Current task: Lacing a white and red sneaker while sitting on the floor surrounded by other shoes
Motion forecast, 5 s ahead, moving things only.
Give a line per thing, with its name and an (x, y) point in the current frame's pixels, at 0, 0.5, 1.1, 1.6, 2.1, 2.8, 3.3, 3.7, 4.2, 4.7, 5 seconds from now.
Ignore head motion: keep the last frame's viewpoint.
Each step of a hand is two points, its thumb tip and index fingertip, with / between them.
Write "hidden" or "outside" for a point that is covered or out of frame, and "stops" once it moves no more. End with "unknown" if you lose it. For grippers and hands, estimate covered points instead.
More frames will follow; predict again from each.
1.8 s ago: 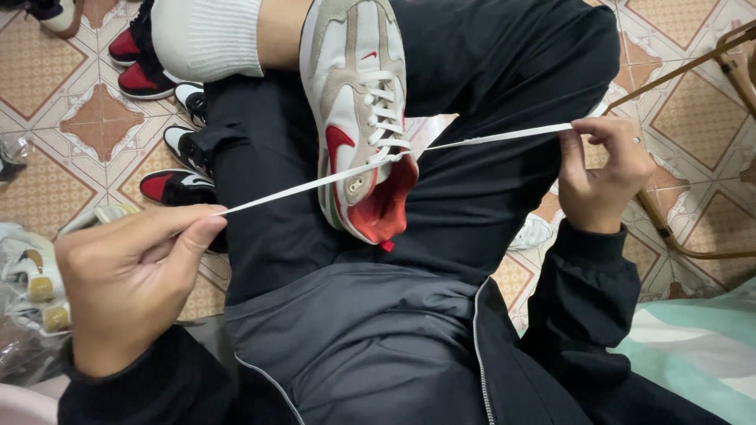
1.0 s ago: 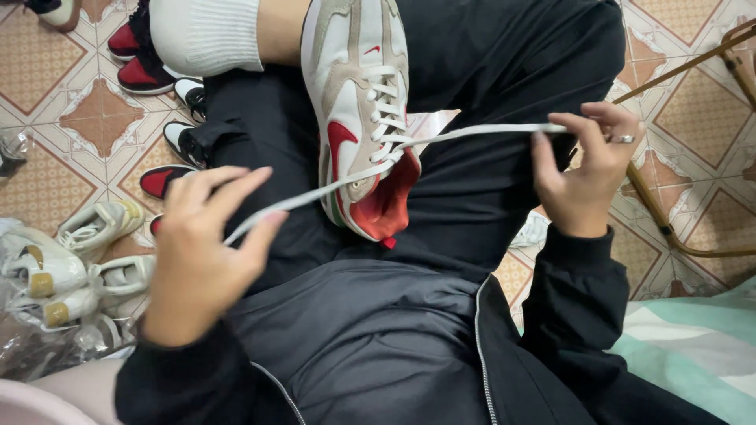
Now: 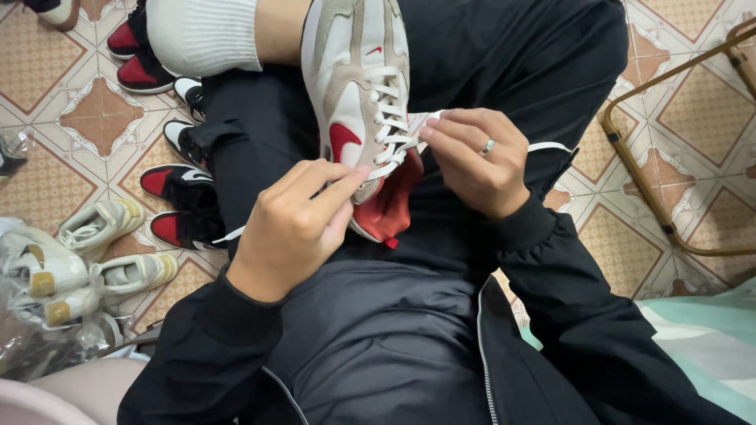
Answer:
left hand: (346, 200)/(366, 167) (314, 195)/(341, 171) (316, 176)/(338, 157) (347, 187)/(367, 157) (304, 207)/(327, 184) (387, 160)/(392, 135) (399, 172)/(392, 146) (408, 162)/(392, 142) (406, 165)/(395, 145) (364, 178)/(338, 164) (370, 186)/(354, 177)
right hand: (432, 132)/(424, 129) (452, 129)/(445, 134) (461, 120)/(448, 114) (448, 134)/(450, 117) (452, 132)/(456, 118) (445, 140)/(455, 124) (429, 146)/(452, 120) (426, 153)/(458, 119) (420, 164)/(460, 120) (414, 137)/(429, 112) (409, 174)/(431, 163)

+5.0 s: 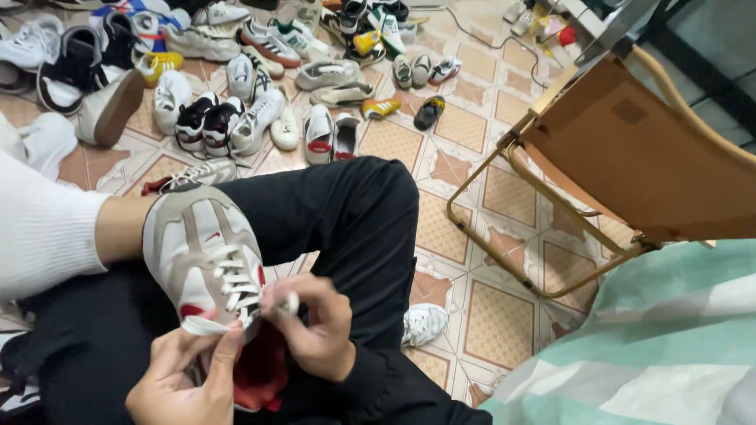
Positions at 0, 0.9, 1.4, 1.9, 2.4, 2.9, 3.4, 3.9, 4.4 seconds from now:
left hand: (240, 332)/(221, 329) (262, 332)/(260, 316) (258, 331)/(251, 312) (247, 357)/(255, 318) (251, 350)/(256, 323) (242, 334)/(232, 325) (239, 337)/(231, 328) (244, 330)/(233, 325) (220, 322)/(193, 311)
right hand: (268, 310)/(281, 296) (264, 329)/(260, 313) (261, 336)/(259, 323) (256, 323)/(258, 316) (257, 319)/(236, 299) (260, 334)/(245, 321) (298, 279)/(313, 275) (305, 264)/(323, 272) (292, 267)/(312, 276)

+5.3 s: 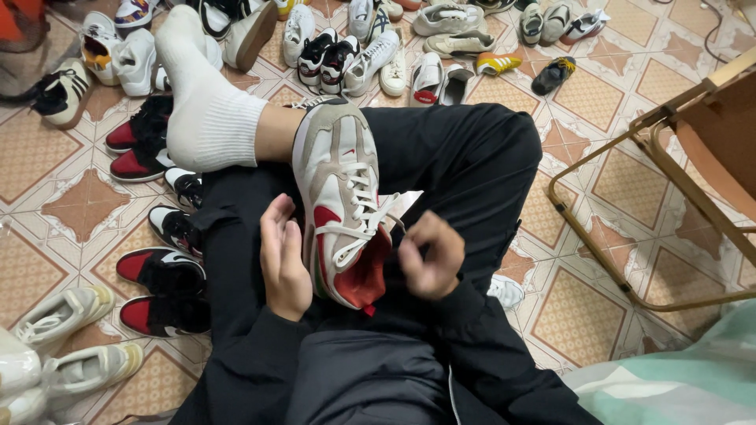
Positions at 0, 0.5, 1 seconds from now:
white and red sneaker: (343, 198) (346, 197) (382, 193)
left hand: (294, 223)/(287, 197) (292, 219)/(284, 193) (348, 282)/(321, 210)
right hand: (396, 245)/(406, 248) (338, 301)/(351, 292) (374, 295)/(387, 270)

